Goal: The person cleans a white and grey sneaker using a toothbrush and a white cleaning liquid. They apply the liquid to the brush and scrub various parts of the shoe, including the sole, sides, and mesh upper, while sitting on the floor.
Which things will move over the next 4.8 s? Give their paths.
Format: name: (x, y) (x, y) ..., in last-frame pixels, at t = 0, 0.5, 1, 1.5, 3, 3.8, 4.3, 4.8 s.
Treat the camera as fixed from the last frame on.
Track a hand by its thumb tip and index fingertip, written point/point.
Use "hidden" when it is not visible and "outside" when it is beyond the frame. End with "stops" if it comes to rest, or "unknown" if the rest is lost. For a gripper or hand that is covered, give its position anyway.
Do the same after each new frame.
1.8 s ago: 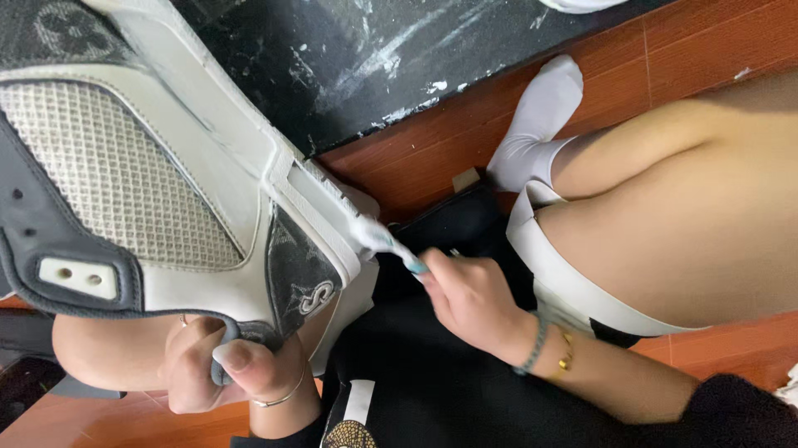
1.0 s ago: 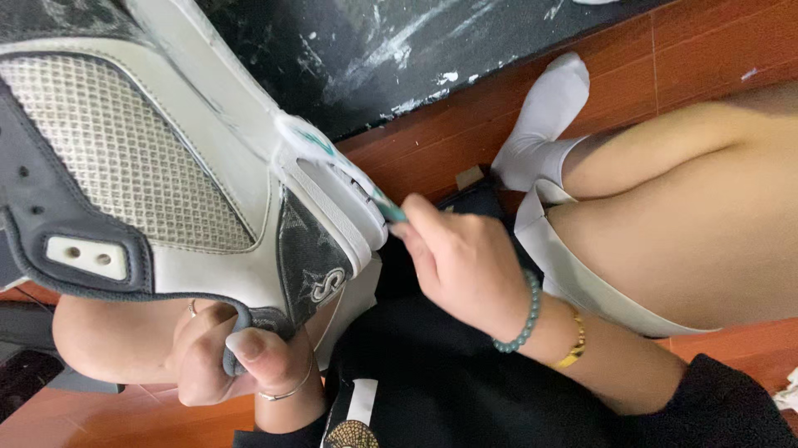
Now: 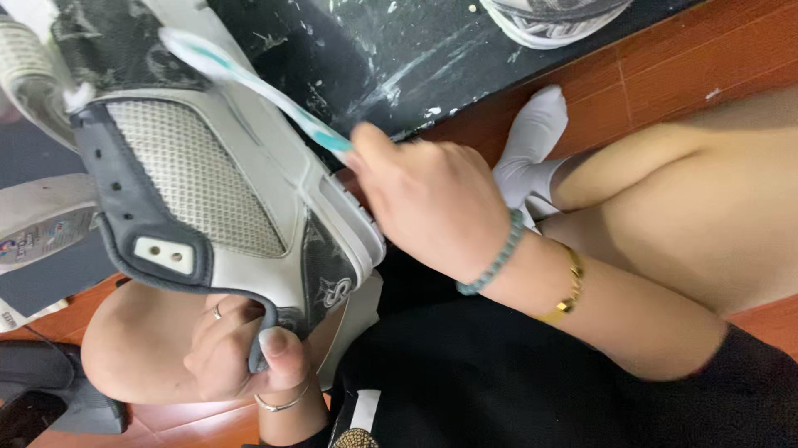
white and grey sneaker: (212, 168) (218, 160) (206, 142) (171, 139) (363, 51) (379, 77) (353, 143) (225, 208)
white and teal toothbrush: (281, 103) (297, 69) (397, 194) (541, 282) (478, 225) (422, 205) (421, 218) (479, 217)
left hand: (279, 327)/(268, 319) (319, 296)/(302, 314) (344, 263)/(307, 310) (343, 253)/(312, 294) (414, 5)/outside outside (378, 51)/(395, 45) (132, 170)/(133, 145)
right hand: (355, 164)/(384, 172) (359, 139)/(384, 148) (410, 203)/(417, 212) (545, 309)/(532, 322) (497, 256)/(508, 254) (464, 236)/(470, 231) (465, 247)/(464, 241) (496, 246)/(491, 235)

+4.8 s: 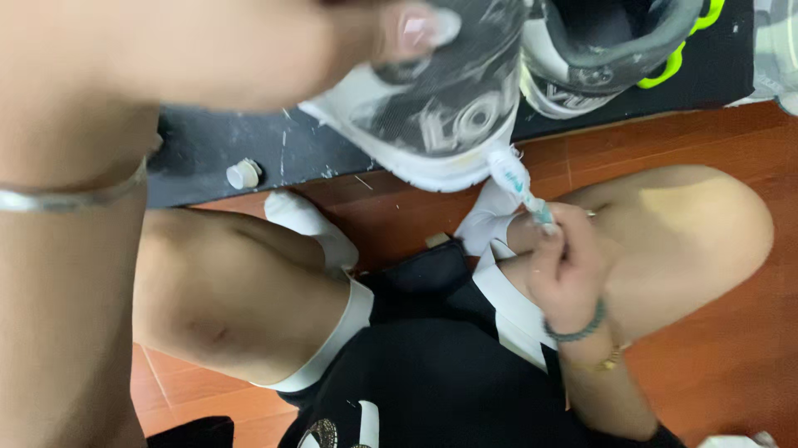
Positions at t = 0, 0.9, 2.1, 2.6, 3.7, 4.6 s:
white and grey sneaker: (430, 93) (324, 36) outside (283, 55) (331, 100) (356, 28)
white and teal toothbrush: (532, 203) (426, 200) (415, 149) (444, 231) (468, 209) (472, 164)
left hand: (407, 32)/(375, 32) outside/(243, 78) outside/(212, 80) (179, 53)/(199, 130) (422, 230)/(383, 244) (427, 177)/(398, 175)
right hand: (546, 226)/(539, 220) (401, 223)/(410, 215) (376, 173)/(389, 165) (434, 242)/(437, 227) (477, 249)/(485, 255) (473, 201)/(460, 207)

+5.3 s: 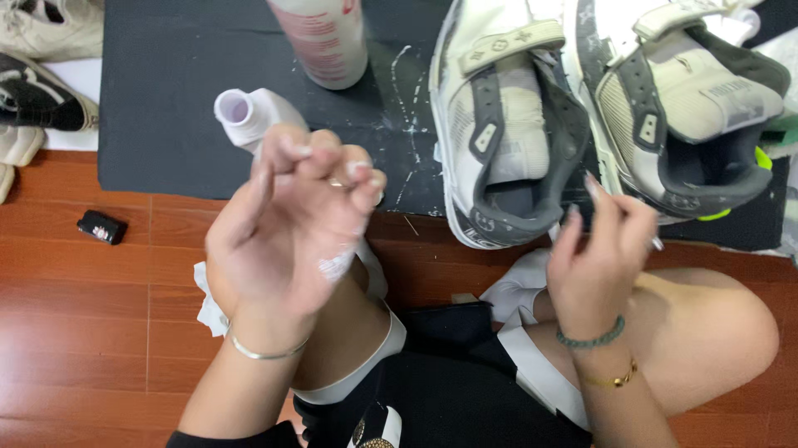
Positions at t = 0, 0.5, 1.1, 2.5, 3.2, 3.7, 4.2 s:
small white cleaner bottle: (262, 118) (275, 134) (300, 182) (248, 139) (283, 95) stops
small white bottle cap: (370, 190) (370, 190) (365, 205) (195, 106) (243, 60) stops
left hand: (258, 174)/(279, 186) (297, 162)/(243, 105) (298, 200)/(289, 157) (284, 160)/(253, 129) (289, 167)/(183, 131) (466, 236)/(468, 119) (429, 144)/(543, 102)
right hand: (575, 216)/(594, 184) (362, 222)/(380, 166) (369, 213)/(386, 157) (408, 236)/(445, 72) (627, 231)/(559, 162) (497, 373)/(473, 229) (513, 304)/(528, 173)

